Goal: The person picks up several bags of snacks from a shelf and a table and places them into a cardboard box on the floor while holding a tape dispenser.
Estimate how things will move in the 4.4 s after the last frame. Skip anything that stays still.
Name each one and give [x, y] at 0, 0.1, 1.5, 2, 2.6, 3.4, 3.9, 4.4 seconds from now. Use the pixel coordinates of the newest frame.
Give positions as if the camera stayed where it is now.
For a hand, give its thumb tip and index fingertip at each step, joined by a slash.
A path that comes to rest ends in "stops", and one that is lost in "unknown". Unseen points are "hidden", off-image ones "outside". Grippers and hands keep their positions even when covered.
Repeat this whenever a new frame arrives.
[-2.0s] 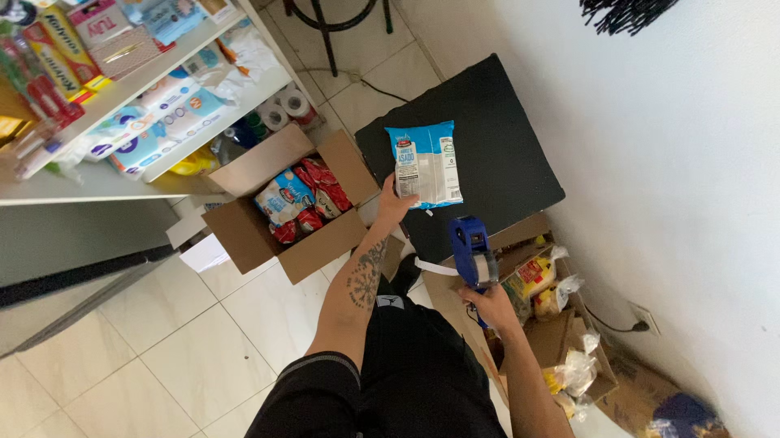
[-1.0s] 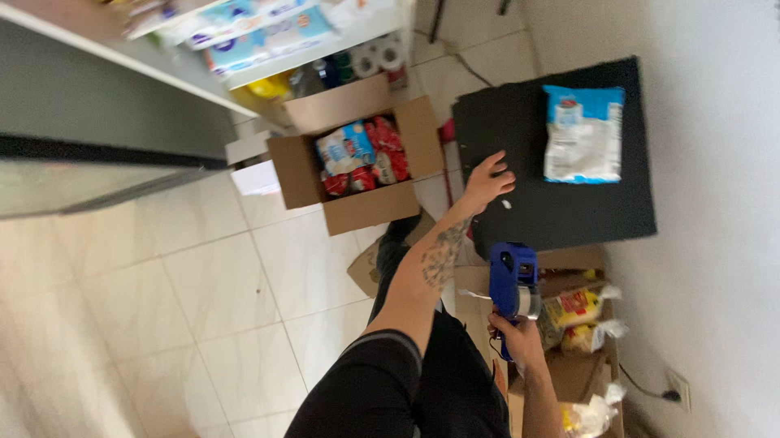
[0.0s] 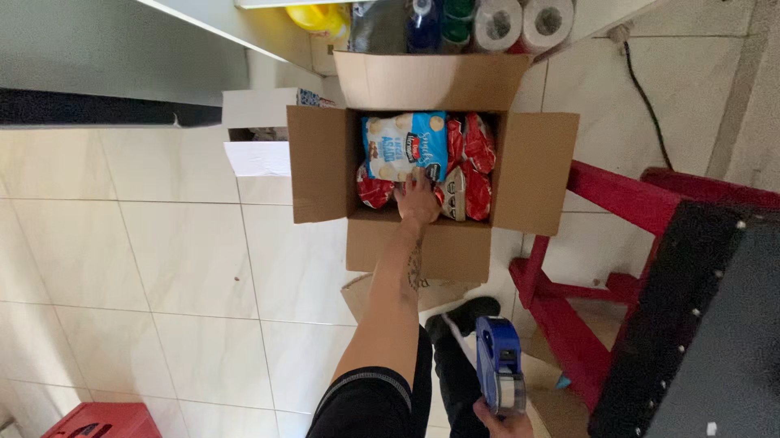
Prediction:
blue price label gun: [500, 363] [501, 364] outside outside outside [562, 367] [540, 341] outside
blue and white snack bag: [405, 146] [405, 147] outside outside outside outside stops
red and white snack bag: [419, 198] [419, 198] [419, 198] [419, 198] [419, 198] [419, 198] [411, 187] [448, 215]
left hand: [434, 204]/[427, 177] [428, 192]/[427, 177] outside outside outside [415, 236]/[413, 229] [417, 211]/[416, 210] [383, 224]/[373, 234]
right hand: [477, 404]/[483, 401] [478, 404]/[482, 401] outside outside outside [515, 420]/[520, 408] [502, 377]/[501, 362] outside

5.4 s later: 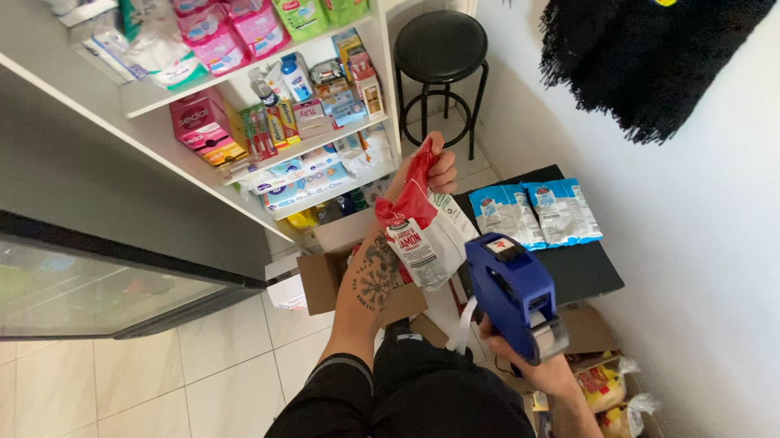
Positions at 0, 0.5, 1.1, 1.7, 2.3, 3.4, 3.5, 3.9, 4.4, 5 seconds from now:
blue price label gun: [513, 296] [481, 265] [563, 308] [600, 351] [607, 367] [477, 302] [469, 303] [464, 328] [465, 314] [467, 291]
red and white snack bag: [424, 225] [433, 201] [466, 192] [514, 230] [587, 165] [573, 203] stops
tan snack bag: [393, 277] [393, 277] [393, 277] [393, 277] [393, 277] [393, 277] [393, 277] [393, 277] [391, 279] [386, 232]
left hand: [432, 141]/[434, 157] [461, 124]/[464, 138] [488, 122]/[491, 136] [482, 191]/[480, 193] [584, 176]/[586, 180] [389, 287]/[384, 292] [383, 293]/[383, 300] [396, 285]/[392, 290] [404, 289]/[398, 292] [359, 219]/[361, 222]
right hand: [493, 339]/[485, 325] [485, 322]/[478, 308] [541, 348]/[544, 346] [563, 381]/[571, 380] [566, 393]/[573, 391] [472, 335]/[471, 330] [463, 334]/[461, 325] [454, 354]/[456, 347] unknown

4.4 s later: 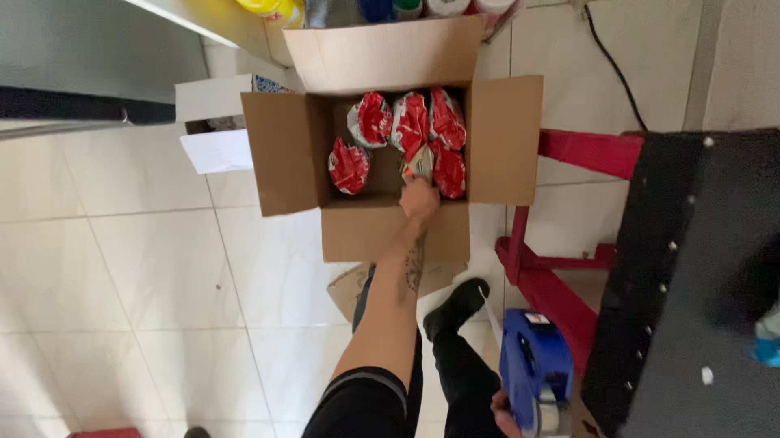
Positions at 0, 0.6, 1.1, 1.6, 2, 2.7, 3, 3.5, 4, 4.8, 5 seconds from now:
blue price label gun: [590, 417] outside hidden outside outside outside outside [506, 312] [471, 275] outside outside
tan snack bag: [418, 165] [588, 344] hidden hidden hidden outside stops
red and white snack bag: [349, 165] [349, 165] [349, 165] [349, 165] [349, 165] [349, 165] [349, 165] [349, 165] [344, 169] [443, 329] hidden
left hand: [434, 191]/[423, 189] [476, 233]/[471, 231] unknown

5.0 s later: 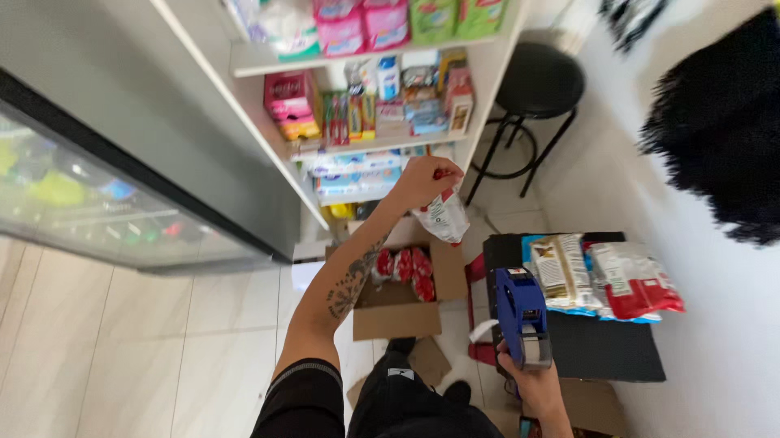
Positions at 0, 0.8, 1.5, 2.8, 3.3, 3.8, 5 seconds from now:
blue price label gun: [522, 316] [582, 323] [581, 308] [619, 423] outside outside [592, 412]
red and white snack bag: [442, 209] [563, 179] [553, 232] [513, 286] [605, 354] [641, 341] [641, 350]
left hand: [460, 177]/[461, 181] [584, 120]/[573, 128] [630, 196]/[645, 192] [521, 285]/[534, 257] [613, 347]/[658, 341] [660, 331]/[695, 325] [537, 282]/[515, 253]
right hand: [503, 354]/[500, 347] [540, 350]/[541, 341] [537, 332]/[540, 328] outside outside outside outside/[564, 437]

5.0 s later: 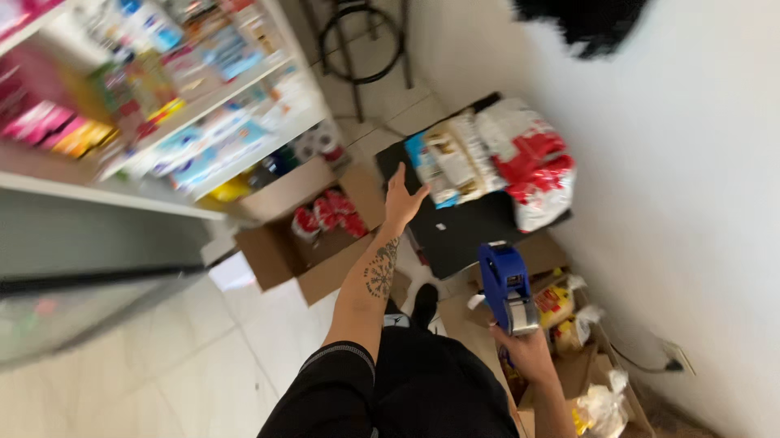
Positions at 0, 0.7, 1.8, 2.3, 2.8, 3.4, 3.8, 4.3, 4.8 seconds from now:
blue price label gun: [507, 288] [378, 271] [382, 252] [399, 248] [439, 254] [407, 261] [373, 276] [465, 249] [590, 288]
red and white snack bag: [325, 213] [325, 213] [330, 225] [305, 195] [232, 209] [263, 235] [253, 238] [304, 195] [441, 228]
left hand: [430, 186]/[402, 165] [335, 274]/[335, 275] [320, 230]/[319, 224] [266, 182]/[256, 171] [163, 151]/[177, 140] [238, 154]/[246, 153] [208, 129]/[243, 156] [267, 115]/[292, 107] [406, 176]/[414, 193]
right hand: [490, 327]/[491, 320] [379, 302]/[378, 301] [379, 283]/[379, 280] [396, 290]/[392, 279] [431, 301]/[424, 292] [407, 330]/[387, 310] [395, 340]/[377, 334] [464, 296]/[450, 292] [545, 321]/[556, 295]

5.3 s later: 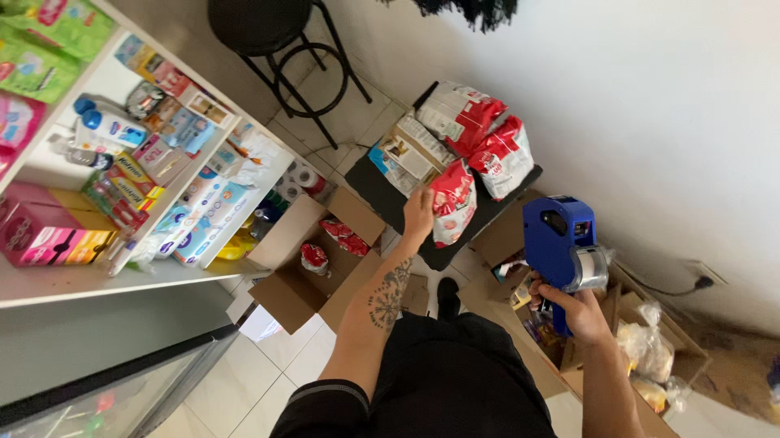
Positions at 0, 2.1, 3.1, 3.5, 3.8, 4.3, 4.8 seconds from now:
blue price label gun: [563, 245] [411, 276] [404, 232] [382, 246] [354, 276] [353, 292] [324, 297]
red and white snack bag: [314, 258] [321, 268] [206, 290] [216, 288] [235, 276] [250, 280] [245, 285]
left hand: [431, 187]/[433, 189] [299, 283]/[299, 276] [125, 312]/[110, 306] [123, 293]/[98, 284] [149, 277]/[142, 269] [175, 252]/[176, 252] [177, 263]/[178, 255]
right hand: [533, 289]/[533, 266] [418, 316]/[413, 305] [413, 273]/[410, 267] [386, 296]/[379, 284] [368, 327]/[357, 319] [371, 342]/[356, 329] [351, 347]/[339, 339]

